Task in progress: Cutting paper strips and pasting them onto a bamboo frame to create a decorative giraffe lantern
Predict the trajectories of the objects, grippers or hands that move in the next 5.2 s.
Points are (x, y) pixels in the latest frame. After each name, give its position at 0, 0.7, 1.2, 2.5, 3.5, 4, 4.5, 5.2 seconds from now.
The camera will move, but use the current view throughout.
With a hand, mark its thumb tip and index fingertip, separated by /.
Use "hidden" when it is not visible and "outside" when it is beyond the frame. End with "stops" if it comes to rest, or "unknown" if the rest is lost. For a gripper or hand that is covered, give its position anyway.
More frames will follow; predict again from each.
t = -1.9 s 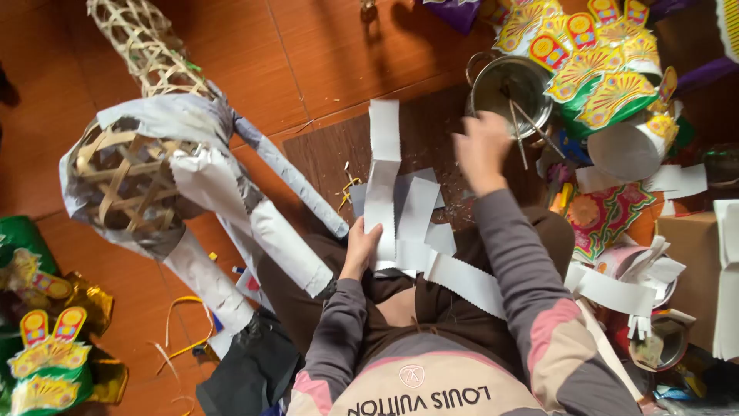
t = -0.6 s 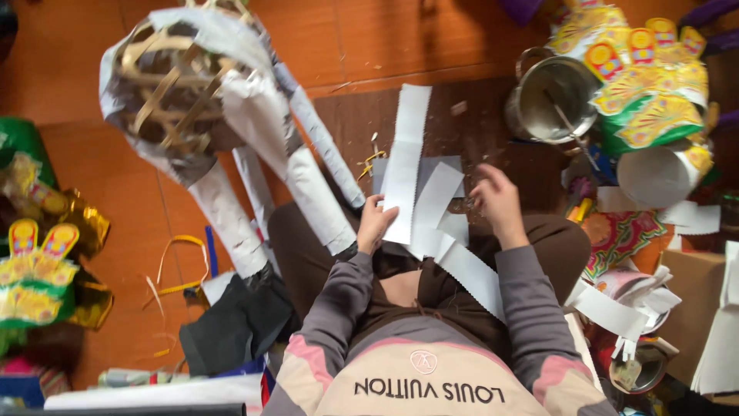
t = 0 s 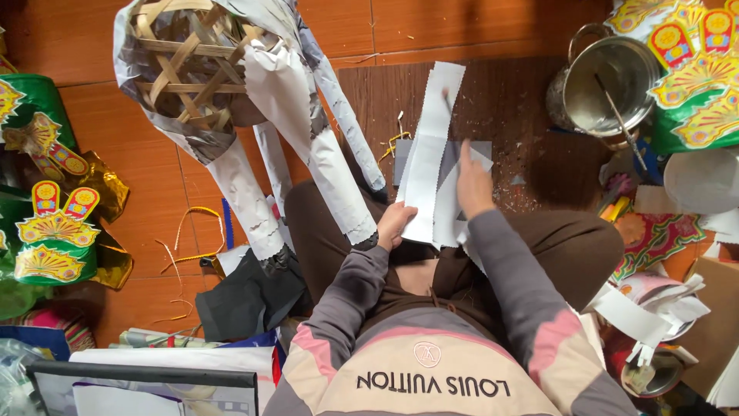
thin glue stick: (453, 121) (583, 121) (496, 152) hidden (585, 150) stops
white serrated paper strip: (431, 150) (429, 152) (429, 149) (437, 183) (291, 317) (307, 219) (270, 147) (222, 160)
left hand: (417, 211)/(416, 208) (418, 205)/(422, 206) (417, 220)/(408, 197) (427, 176)/(434, 173) (164, 298)/(162, 306) (257, 210)/(257, 203) (203, 137)/(199, 136) (145, 187)/(153, 201)
right hand: (466, 167)/(464, 143) (605, 151)/(598, 141) (515, 190)/(508, 179) (512, 271)/(507, 258) (424, 339)/(418, 343) (301, 234)/(307, 238) (259, 157)/(271, 154) (259, 128)/(274, 127)

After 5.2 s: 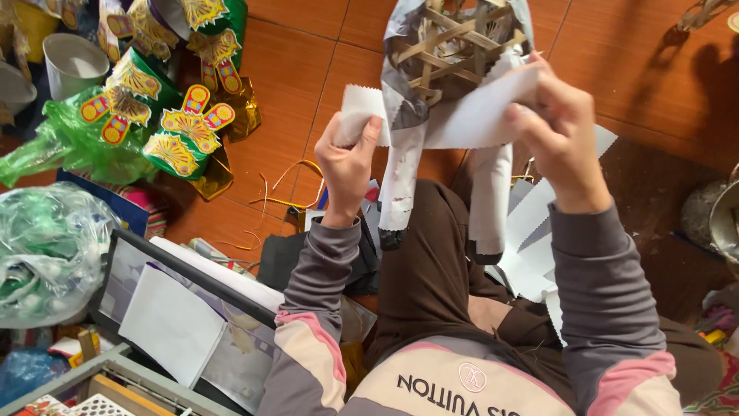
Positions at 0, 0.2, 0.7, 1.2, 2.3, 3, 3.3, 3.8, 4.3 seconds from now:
bamboo giraffe frame partly covered in paper: (456, 52) (456, 52) (441, 54) (434, 51) (456, 51) (459, 57) (465, 51) stops
white serrated paper strip: (456, 121) (461, 120) (455, 119) (460, 121) (397, 98) (408, 108) (411, 104) (415, 113) (415, 99)
left hand: (376, 117)/(370, 131) (393, 124)/(394, 130) (414, 138)/(417, 119) (422, 106)/(430, 94) (368, 94)/(371, 84) (372, 79)/(371, 65) (386, 101)/(388, 64) (384, 90)/(395, 80) (395, 112)/(391, 70)
right hand: (513, 107)/(518, 112) (517, 105)/(513, 109) (502, 104)/(490, 102) (489, 108)/(483, 116) (428, 124)/(432, 103) (430, 117)/(439, 107) (435, 116)/(447, 106) (437, 116)/(448, 108) (439, 101)/(451, 95)

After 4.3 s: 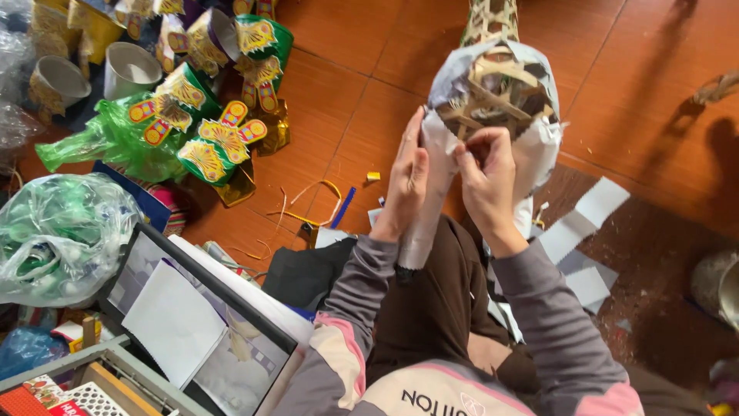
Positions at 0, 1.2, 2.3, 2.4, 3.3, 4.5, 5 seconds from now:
thin glue stick: outside outside (680, 272) (627, 254) (549, 312) (586, 265) (627, 261)
white serrated paper strip: (439, 139) (461, 141) stops
white serrated paper strip: (580, 222) (580, 222) (580, 244) (582, 245) (567, 229) (545, 283) (562, 295)
left hand: (421, 150)/(421, 112) (520, 279)/(517, 259) (529, 286)/(527, 274) (538, 287)/(532, 271) (520, 276)/(520, 262) (492, 318)/(497, 299) (502, 323)/(512, 308)
right hand: (461, 144)/(474, 140) (726, 330)/(727, 324) (678, 324)/(673, 311) (636, 306)/(641, 288) (574, 362)/(570, 347) (588, 305)/(593, 285) (630, 307)/(627, 290)

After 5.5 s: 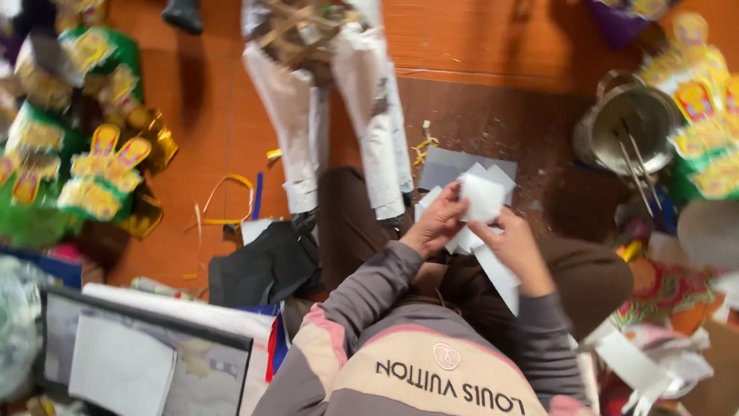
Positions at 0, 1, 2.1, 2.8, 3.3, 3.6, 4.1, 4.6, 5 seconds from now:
bamboo giraffe frame partly covered in paper: (312, 29) (312, 29) (348, 24) (355, 13) (347, 16) (349, 14) (351, 9) (348, 23) (384, 56)
white serrated paper strip: (480, 196) (424, 89) (335, 111) (335, 106) (393, 69) (390, 63) (390, 61) (389, 65) (397, 89)
left hand: (469, 201)/(465, 182) (351, 130)/(356, 116) (334, 116)/(367, 120) (352, 114)/(377, 114) (417, 123)/(409, 75) (410, 129)/(407, 78) (417, 128)/(408, 82) (415, 134)/(388, 81) (356, 183)/(355, 166)
right hand: (474, 225)/(479, 217) (449, 86)/(451, 88) (379, 124)/(377, 130) (394, 101)/(371, 82) (428, 78)/(418, 85) (414, 63)/(410, 72) (428, 62)/(423, 64) (414, 39)/(421, 54) (491, 177)/(494, 178)

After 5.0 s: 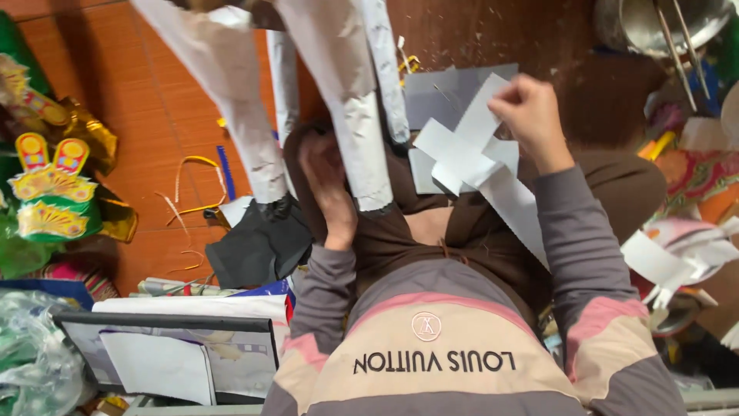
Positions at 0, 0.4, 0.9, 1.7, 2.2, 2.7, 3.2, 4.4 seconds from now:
long white serrated paper strip: (514, 210) (514, 210) (510, 220) (568, 247) (563, 249) (525, 238) (562, 198) (515, 231)
folded white paper strip: (448, 150) (448, 150) (451, 152) (434, 150) (441, 145) (455, 196) (457, 153) (450, 139)
left hand: (321, 163)/(316, 135) (403, 177)/(405, 180) (433, 188)/(430, 194) (475, 187)/(483, 161) (479, 189)/(475, 186) (475, 184)/(477, 173) (449, 135)/(448, 125) (463, 162)/(475, 140)
right hand: (491, 102)/(495, 103) (496, 161)/(496, 152) (500, 177)/(499, 154) (488, 196)/(488, 164) (491, 193)/(486, 148) (495, 196)/(493, 200) (559, 166)/(556, 169) (499, 190)/(489, 182)

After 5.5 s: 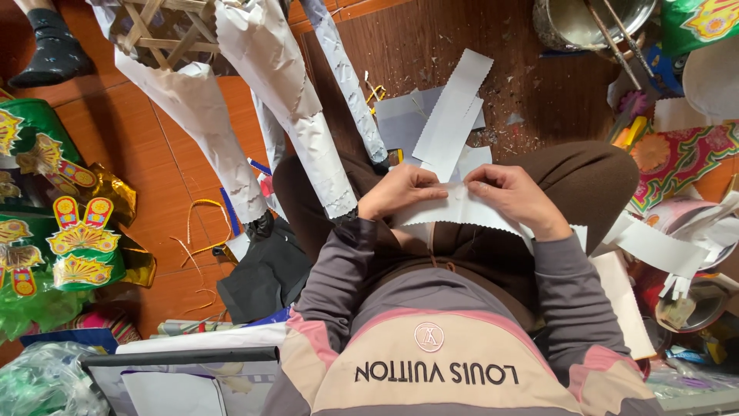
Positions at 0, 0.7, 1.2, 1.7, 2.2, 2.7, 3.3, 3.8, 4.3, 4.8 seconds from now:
thin glue stick: (613, 46) (613, 46) (613, 46) (555, 32) (431, 86) (375, 119) (411, 196) (430, 174) (401, 134) (406, 100)
long white serrated paper strip: (468, 208) (428, 154) (422, 121) (403, 116) (411, 126) (407, 123) (407, 119) (411, 122) (412, 127) (415, 132)
left hand: (446, 193)/(439, 194) (414, 140)/(418, 144) (415, 155)/(413, 148) (402, 154)/(397, 149) (410, 156)/(410, 156) (411, 154)/(413, 155) (407, 145)/(408, 143) (405, 153)/(408, 151) (409, 156)/(415, 153) (412, 159)/(417, 156)
right hand: (467, 184)/(462, 185) (461, 141)/(450, 115) (513, 64)/(513, 51) (550, 94)/(557, 75) (486, 129)/(479, 114) (442, 153)/(429, 131) (467, 230)/(457, 215) (483, 230)/(473, 200) (456, 177)/(443, 152) (437, 137)/(428, 117)

